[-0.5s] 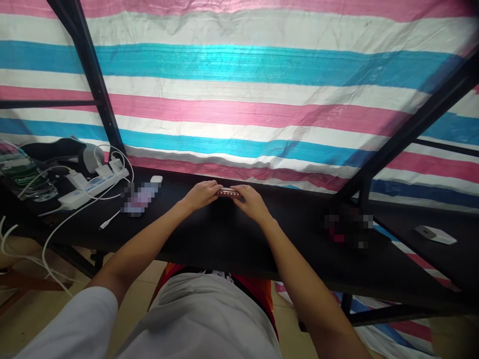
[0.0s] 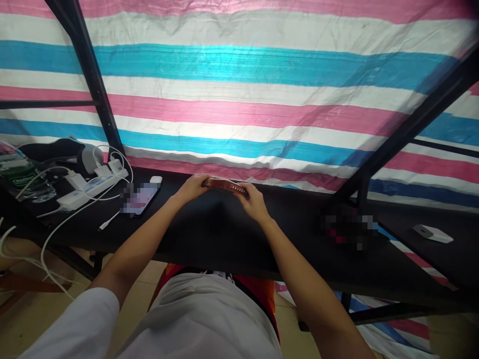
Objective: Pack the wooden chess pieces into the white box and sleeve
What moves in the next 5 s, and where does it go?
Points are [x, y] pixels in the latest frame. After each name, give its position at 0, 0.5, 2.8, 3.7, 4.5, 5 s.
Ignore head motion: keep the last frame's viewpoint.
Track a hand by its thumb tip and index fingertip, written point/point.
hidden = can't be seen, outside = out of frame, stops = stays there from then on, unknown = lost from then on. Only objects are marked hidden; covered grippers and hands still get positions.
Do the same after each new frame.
white box tray of chess pieces: [227, 186] [223, 193] [221, 209] stops
left hand: [209, 188]/[214, 181] [218, 183]/[216, 173] [216, 188]/[214, 182] [213, 190]/[212, 195] stops
right hand: [236, 193]/[235, 186] [230, 205]/[228, 196] [235, 194]/[240, 180] [235, 193]/[230, 193] [234, 200]/[229, 200] [235, 198]/[231, 196]

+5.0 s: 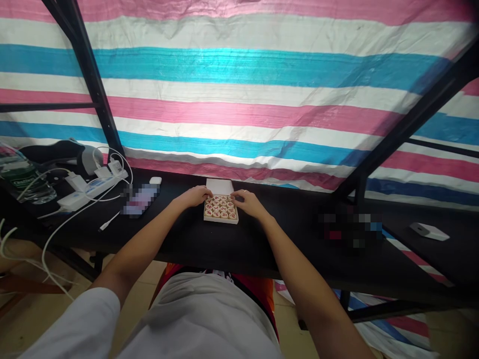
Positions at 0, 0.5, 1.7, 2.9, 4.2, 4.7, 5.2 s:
round wooden chess piece: hidden hidden hidden hidden [233, 207] [236, 208] [245, 208]
right hand: [234, 198]/[231, 195] [237, 203]/[238, 201] [241, 209]/[244, 207] [243, 214]/[249, 212] [230, 217]/[231, 213] [237, 217]/[233, 212] [242, 212]/[243, 210]

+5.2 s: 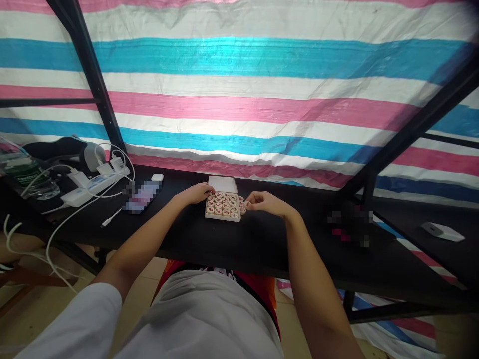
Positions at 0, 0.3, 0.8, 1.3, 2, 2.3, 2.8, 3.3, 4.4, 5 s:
round wooden chess piece: [248, 205] [246, 216] stops
round wooden chess piece: hidden hidden hidden [231, 209] [248, 199] stops
right hand: [245, 209]/[246, 207] [248, 221]/[250, 216] [234, 207]/[235, 204] [228, 212]/[233, 211] [248, 203]/[247, 198] [247, 206]/[246, 197] [248, 214]/[245, 196] [247, 214]/[244, 193] [253, 210]/[253, 199] [235, 197]/[234, 195]

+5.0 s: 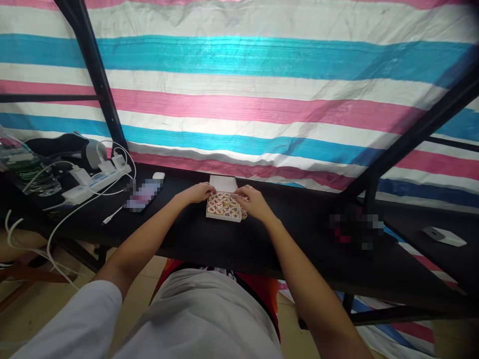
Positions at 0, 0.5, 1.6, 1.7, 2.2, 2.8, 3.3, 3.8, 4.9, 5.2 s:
round wooden chess piece: [234, 196] [232, 198] [250, 211] stops
round wooden chess piece: hidden hidden hidden [229, 195] [228, 200] [256, 217] [251, 217] stops
right hand: [236, 197]/[235, 195] [236, 201]/[234, 197] [244, 198]/[240, 192] [234, 197]/[228, 192] [230, 199]/[228, 196] [258, 223]/[250, 206] [255, 222]/[249, 204] [245, 193]/[239, 189] [260, 204]/[256, 196] [256, 205]/[253, 197]

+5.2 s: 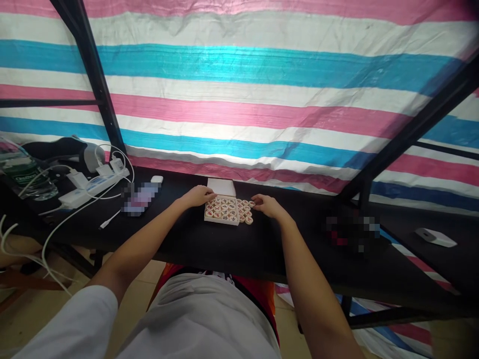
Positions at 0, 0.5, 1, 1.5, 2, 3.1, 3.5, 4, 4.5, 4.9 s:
round wooden chess piece: hidden [215, 196] [227, 196] [258, 210] [253, 210] stops
round wooden chess piece: hidden hidden hidden hidden [209, 200] [262, 216] [257, 216] stops
round wooden chess piece: hidden hidden hidden hidden hidden hidden [215, 202] [217, 199] [226, 195] [230, 200]
left hand: [215, 196]/[213, 199] [216, 199]/[216, 195] [230, 198]/[227, 196] [213, 202]/[211, 201] [213, 203]/[211, 199] [220, 206]/[220, 205] [217, 202]/[218, 203] [218, 204]/[218, 202] [226, 198]/[224, 195] [231, 203]/[228, 201]
right hand: [254, 208]/[251, 200] [252, 209]/[250, 199] [229, 199]/[226, 196] [258, 208]/[260, 206] [256, 203]/[258, 204] [259, 215]/[265, 217] [255, 211]/[263, 215] [255, 210]/[258, 212] [236, 198]/[235, 194] [231, 201]/[230, 200]

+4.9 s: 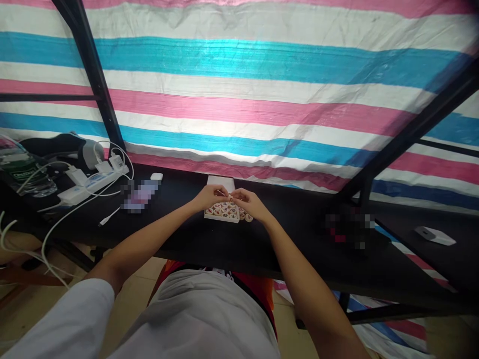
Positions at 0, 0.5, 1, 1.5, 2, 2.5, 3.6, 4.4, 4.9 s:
round wooden chess piece: [230, 197] [260, 207] [258, 220] stops
round wooden chess piece: hidden hidden [212, 208] [230, 200] [263, 199] [257, 203] stops
round wooden chess piece: hidden hidden hidden hidden hidden [215, 206] [262, 209] stops
round wooden chess piece: hidden hidden hidden hidden hidden hidden [216, 210] [234, 198] [267, 214]
left hand: [231, 200]/[227, 199] [209, 206]/[208, 204] [212, 209]/[207, 205] [229, 206]/[228, 200] [219, 207]/[219, 207] [218, 207]/[218, 206] [217, 217]/[217, 214] [226, 206]/[228, 199] [212, 215]/[210, 213]
right hand: [230, 199]/[230, 198] [260, 208]/[263, 208] [257, 219]/[264, 218] [235, 199]/[234, 198] [262, 197]/[264, 199] [259, 195]/[259, 198] [259, 207]/[266, 212] [238, 201]/[239, 196] [264, 214]/[272, 216]

